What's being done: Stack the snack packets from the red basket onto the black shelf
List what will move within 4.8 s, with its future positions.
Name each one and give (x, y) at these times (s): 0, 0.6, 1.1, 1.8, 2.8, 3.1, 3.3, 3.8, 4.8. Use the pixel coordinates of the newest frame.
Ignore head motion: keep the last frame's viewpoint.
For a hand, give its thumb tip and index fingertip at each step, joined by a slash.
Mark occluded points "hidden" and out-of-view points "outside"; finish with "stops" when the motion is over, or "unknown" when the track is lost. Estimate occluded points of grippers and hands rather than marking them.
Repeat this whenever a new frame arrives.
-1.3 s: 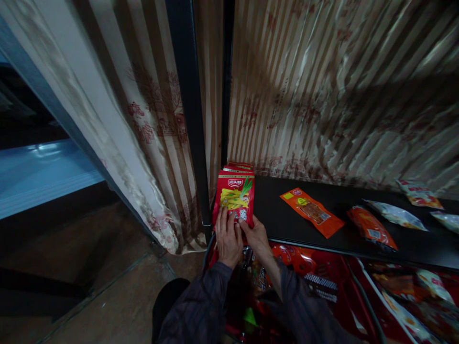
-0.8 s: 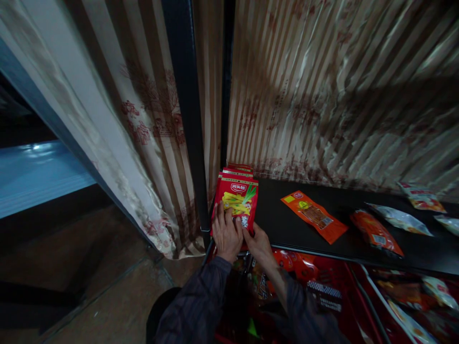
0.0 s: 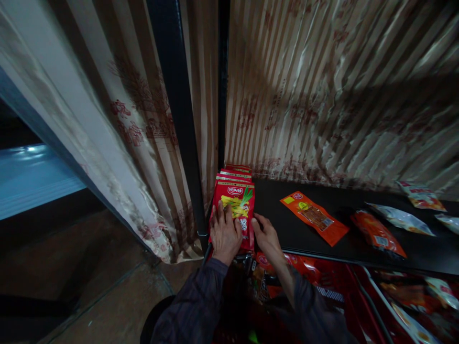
left hand: (235, 219)/(229, 205) (235, 219)/(229, 204) (235, 216)/(229, 201) (235, 199)/(231, 190) (232, 194)/(221, 182) (232, 194)/(222, 184) (233, 194)/(223, 184) (235, 192)/(226, 185) (243, 215)/(236, 197)
right hand: (253, 219)/(250, 215) (251, 195)/(250, 193) (248, 196)/(248, 192) (245, 192)/(251, 183) (242, 197)/(247, 189) (241, 197)/(245, 189) (242, 198)/(246, 189) (245, 211)/(250, 200) (257, 205)/(256, 198)

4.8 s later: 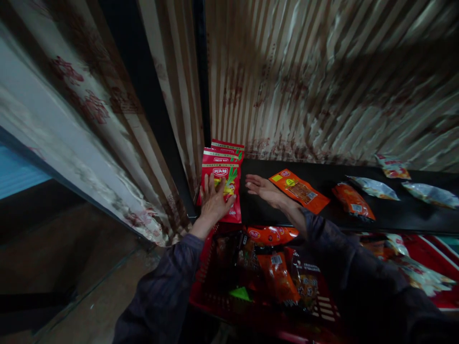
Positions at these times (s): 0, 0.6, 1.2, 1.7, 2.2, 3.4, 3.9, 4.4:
left hand: (232, 196)/(223, 179) (223, 190)/(207, 175) (224, 187)/(210, 173) (216, 184)/(209, 181) (214, 183)/(209, 181) unknown
right hand: (244, 185)/(244, 178) (232, 181)/(234, 179) (242, 177)/(243, 181) (240, 176)/(244, 178) (237, 175)/(238, 178) (237, 175)/(242, 172) (243, 173)/(244, 177) (240, 174)/(241, 177)

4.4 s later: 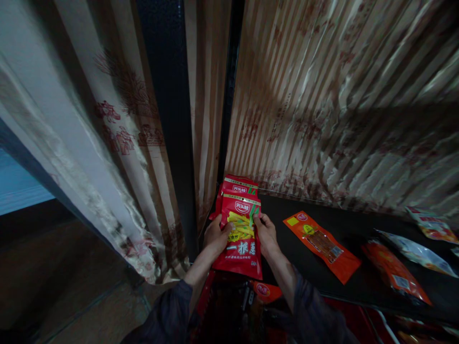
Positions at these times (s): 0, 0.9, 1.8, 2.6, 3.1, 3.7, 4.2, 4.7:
left hand: (231, 225)/(230, 221) (229, 221)/(230, 218) (236, 228)/(239, 209) (239, 233)/(238, 217) (243, 240)/(239, 217) stops
right hand: (254, 214)/(254, 217) (250, 211)/(253, 215) (250, 215)/(248, 219) (232, 205)/(231, 196) (233, 202)/(234, 194) (244, 187)/(249, 183) (242, 180)/(243, 183) (242, 181)/(243, 179)

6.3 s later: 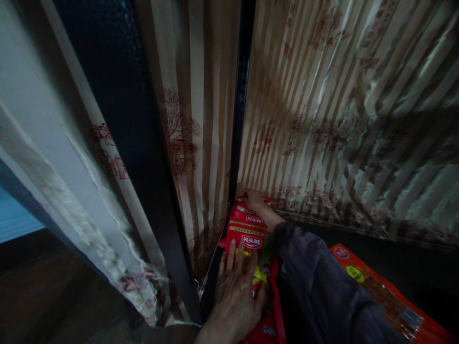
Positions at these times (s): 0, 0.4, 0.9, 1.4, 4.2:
left hand: (263, 285)/(256, 252) (262, 284)/(257, 250) (261, 278)/(253, 245) (256, 269)/(241, 242) (241, 253)/(227, 235)
right hand: (243, 198)/(240, 196) (248, 206)/(250, 198) (257, 231)/(260, 216) (268, 259)/(279, 240) (264, 268)/(267, 256)

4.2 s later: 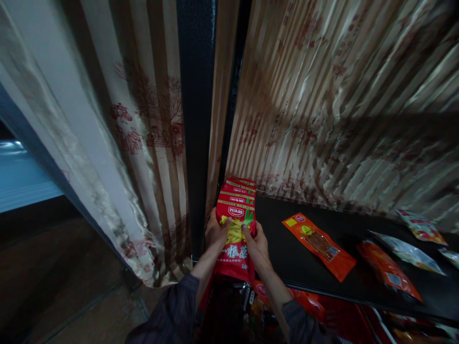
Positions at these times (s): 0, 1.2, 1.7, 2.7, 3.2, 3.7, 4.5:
left hand: (228, 218)/(217, 207) (239, 234)/(237, 216) (239, 232)/(235, 215) (229, 221)/(218, 206) (229, 219)/(219, 206) (234, 223)/(227, 206) (242, 233)/(236, 214)
right hand: (245, 227)/(247, 221) (242, 214)/(243, 203) (249, 211)/(256, 203) (246, 216)/(247, 212) (246, 215)/(249, 213) (248, 213)/(249, 213) (246, 216)/(251, 208)

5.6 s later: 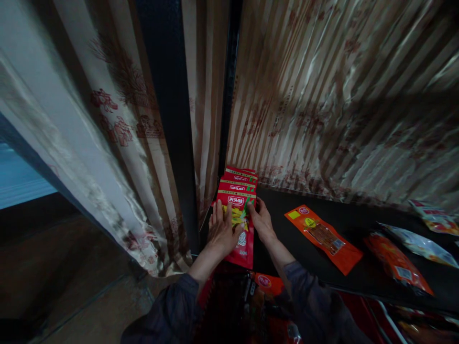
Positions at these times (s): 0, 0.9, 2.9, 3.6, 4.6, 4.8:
left hand: (241, 225)/(230, 204) (224, 207)/(215, 202) (229, 196)/(222, 189) (242, 206)/(234, 193) stops
right hand: (249, 203)/(252, 197) (246, 205)/(250, 202) (246, 198)/(251, 191) (245, 188)/(248, 185) (227, 185)/(224, 175) (224, 183)/(223, 176)

